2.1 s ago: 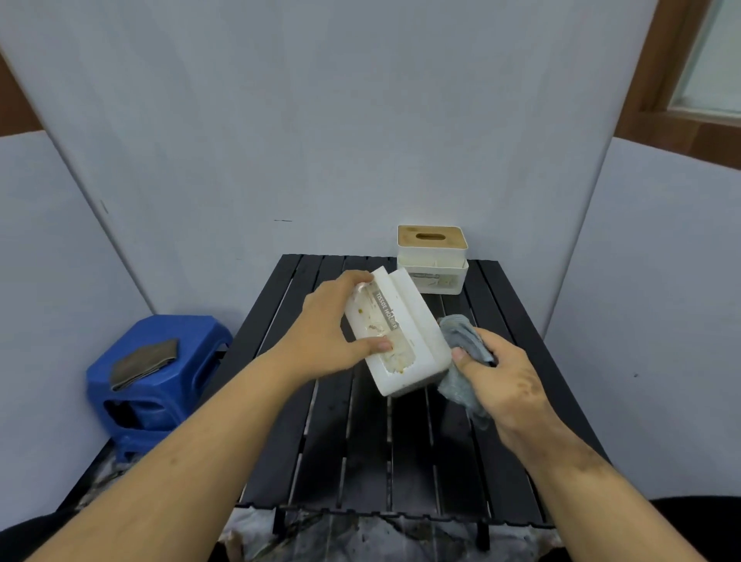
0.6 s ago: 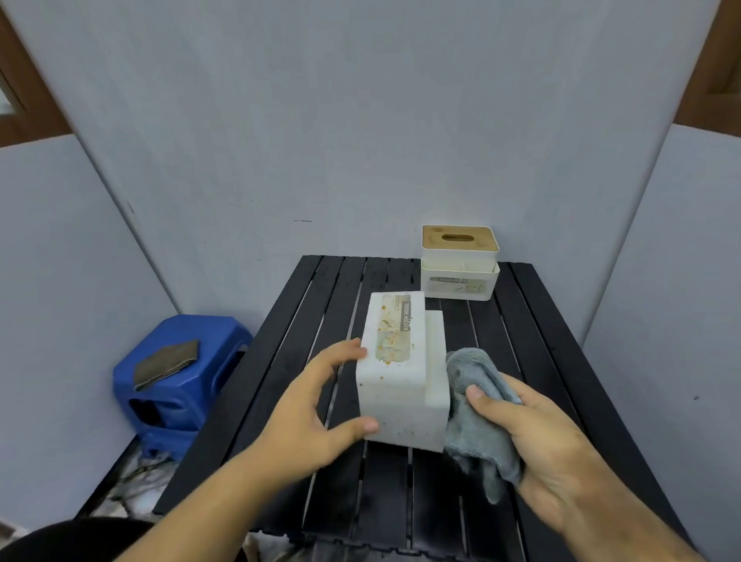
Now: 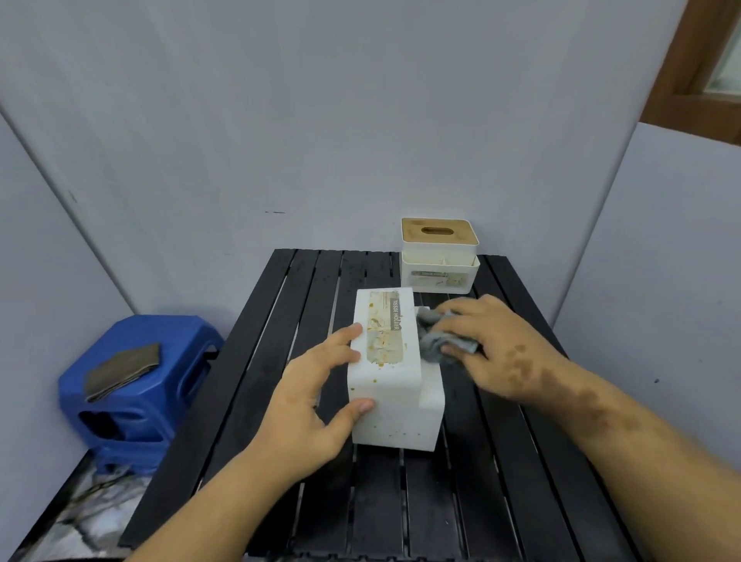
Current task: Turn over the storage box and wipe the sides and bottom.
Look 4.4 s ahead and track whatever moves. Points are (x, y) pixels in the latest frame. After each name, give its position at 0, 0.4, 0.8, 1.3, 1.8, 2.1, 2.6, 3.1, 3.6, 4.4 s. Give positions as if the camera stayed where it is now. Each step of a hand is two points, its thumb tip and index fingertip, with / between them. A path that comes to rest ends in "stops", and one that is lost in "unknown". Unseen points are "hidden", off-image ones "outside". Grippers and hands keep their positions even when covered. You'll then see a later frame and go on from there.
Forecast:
blue-grey cleaning cloth: (442, 336) (451, 330) (445, 317) (444, 317) (438, 300) (447, 315) (439, 317) (450, 309) (477, 345) (455, 351)
right hand: (443, 345)/(428, 337) (438, 354)/(447, 309) (432, 333)/(439, 298) (448, 325)/(418, 301) (427, 313)/(431, 292) (443, 328)/(420, 293) (419, 328)/(412, 300) (439, 322)/(435, 296) (480, 359)/(464, 333) (436, 376)/(438, 349)

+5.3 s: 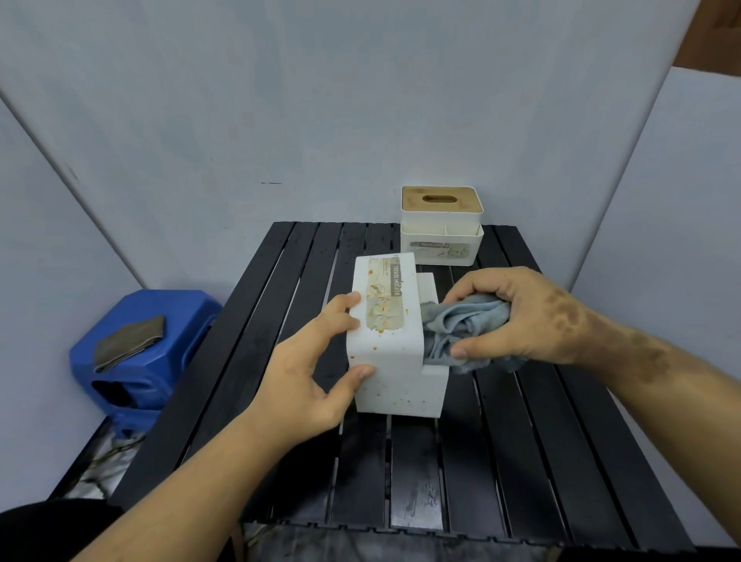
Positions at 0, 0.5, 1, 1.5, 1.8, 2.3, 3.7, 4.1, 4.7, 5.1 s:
blue-grey cleaning cloth: (465, 331) (464, 322) (449, 317) (497, 295) (459, 296) (453, 235) (367, 242) (377, 239) (366, 245) (386, 288)
left hand: (369, 363)/(357, 322) (371, 361)/(359, 319) (371, 363)/(359, 323) (370, 363)/(359, 320) (368, 362)/(360, 321) (370, 364)/(360, 320) (375, 358)/(359, 320) (375, 358)/(361, 319) (385, 359)/(369, 321) (386, 360)/(369, 317)
right hand: (452, 352)/(447, 312) (449, 346)/(442, 304) (431, 345)/(432, 310) (498, 312)/(497, 274) (442, 308)/(455, 281) (444, 230)/(461, 196) (368, 241)/(354, 236) (373, 242)/(364, 230) (363, 250)/(353, 242) (377, 297)/(369, 282)

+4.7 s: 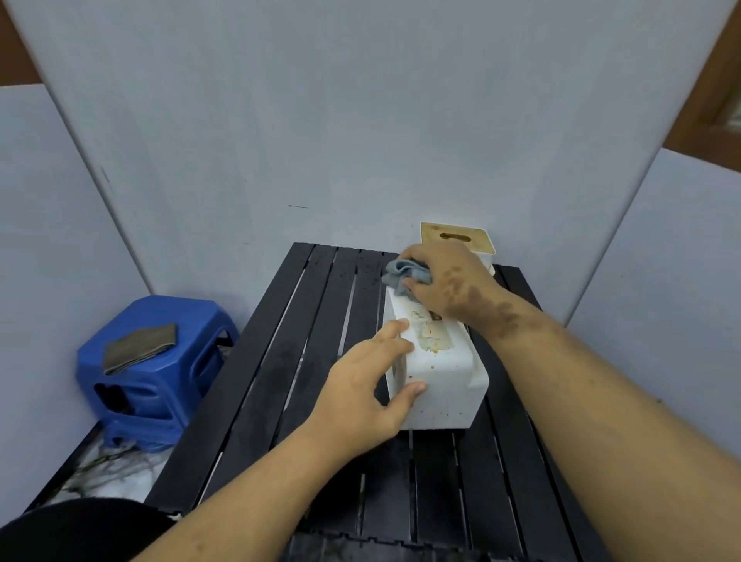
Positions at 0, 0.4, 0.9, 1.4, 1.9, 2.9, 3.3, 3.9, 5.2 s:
blue-grey cleaning cloth: (405, 276) (429, 316) (464, 343) (447, 365) (470, 359) (427, 284) (428, 276) (471, 349) (513, 355)
left hand: (423, 380)/(411, 345) (424, 381)/(412, 341) (426, 386)/(408, 329) (426, 385)/(424, 326) (433, 390)/(429, 324) (431, 387)/(429, 325) (437, 391)/(432, 325) stops
right hand: (402, 280)/(393, 272) (421, 324)/(413, 310) (450, 358)/(447, 319) (443, 385)/(445, 345) (466, 372)/(464, 340) (439, 277)/(418, 278) (440, 278)/(413, 273) (469, 373)/(467, 329) (497, 367)/(502, 325)

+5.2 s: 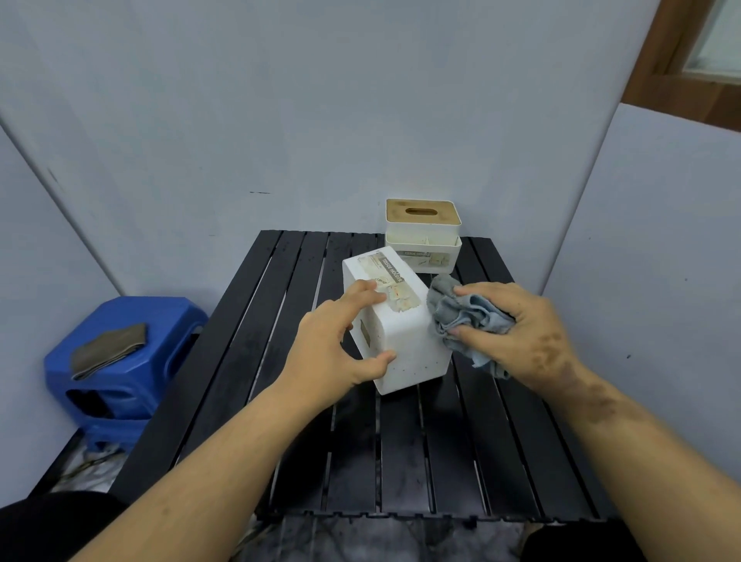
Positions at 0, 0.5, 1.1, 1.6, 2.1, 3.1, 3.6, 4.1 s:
white plastic storage box: (397, 320) (402, 322) (411, 330) (400, 331) (353, 342) (361, 347) (359, 351) (365, 348)
blue-grey cleaning cloth: (467, 321) (481, 348) (500, 347) (453, 304) (382, 324) (392, 310) (350, 326) (390, 301)
left hand: (394, 363)/(385, 294) (380, 354)/(380, 290) (361, 350)/(428, 312) (377, 360)/(376, 290) (352, 375)/(332, 318) (368, 375)/(334, 336) (376, 379)/(335, 306) (385, 391)/(352, 317)
right hand: (452, 334)/(454, 292) (461, 343)/(459, 324) (476, 340)/(479, 322) (445, 301)/(445, 273) (399, 311)/(381, 283) (388, 318)/(375, 286) (355, 342)/(339, 303) (387, 309)/(370, 272)

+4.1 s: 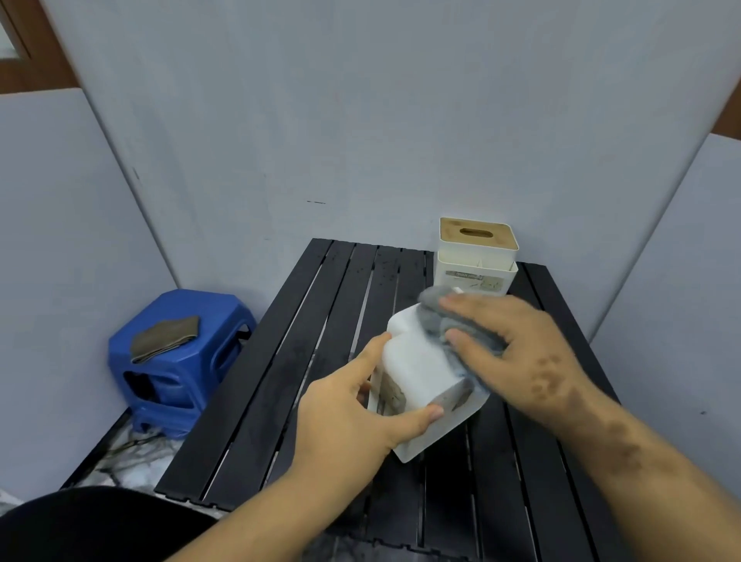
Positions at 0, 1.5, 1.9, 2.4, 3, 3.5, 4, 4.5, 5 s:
white plastic storage box: (427, 373) (434, 384) (435, 385) (431, 388) (452, 395) (451, 399) (469, 359) (438, 391) (428, 389)
blue-grey cleaning cloth: (455, 327) (421, 361) (432, 371) (456, 336) (527, 350) (530, 356) (547, 334) (509, 336) (481, 315)
left hand: (444, 421)/(417, 339) (434, 427)/(410, 348) (432, 429)/(412, 348) (429, 432)/(405, 354) (447, 425)/(387, 306) (503, 395)/(454, 340) (489, 394)/(435, 285) (429, 450)/(390, 347) (422, 456)/(380, 358)
right hand: (450, 334)/(436, 294) (428, 381)/(412, 339) (437, 389)/(420, 344) (453, 348)/(437, 310) (522, 324)/(518, 300) (526, 331)/(524, 307) (550, 312)/(553, 281) (494, 338)/(498, 302) (472, 308)/(472, 279)

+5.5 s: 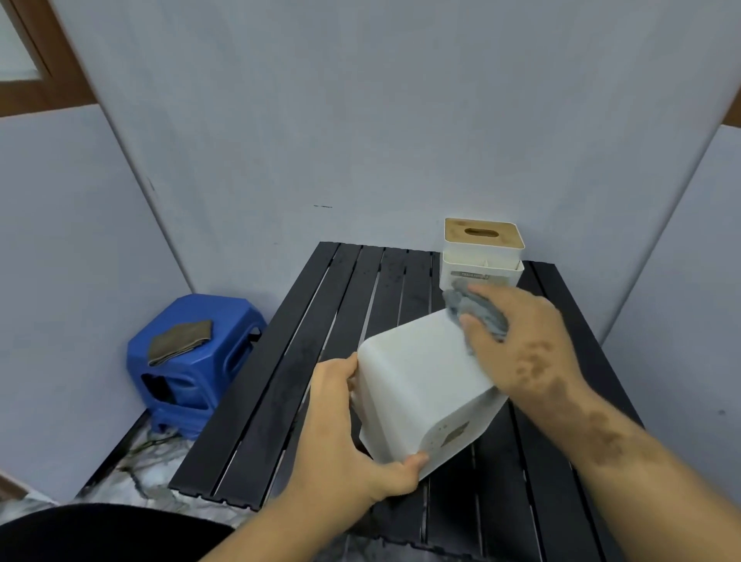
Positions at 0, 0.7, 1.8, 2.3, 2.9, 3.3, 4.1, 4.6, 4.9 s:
white plastic storage box: (426, 392) (427, 395) (431, 398) (449, 394) (449, 398) (450, 370) (434, 395) (426, 390) (422, 395)
blue-grey cleaning cloth: (474, 313) (406, 354) (475, 327) (504, 328) (546, 367) (543, 369) (412, 359) (408, 352) (453, 323)
left hand: (422, 461)/(380, 364) (423, 458)/(375, 371) (425, 460)/(372, 365) (453, 420)/(395, 319) (489, 398)/(447, 331) (460, 406)/(425, 309) (424, 467)/(387, 374) (430, 471)/(376, 374) (433, 476)/(380, 375)
right hand: (467, 305)/(463, 275) (408, 376)/(388, 339) (467, 339)/(463, 300) (495, 338)/(492, 299) (516, 352)/(518, 315) (520, 352)/(523, 308) (429, 397)/(390, 342) (396, 378)/(382, 330) (449, 334)/(438, 303)

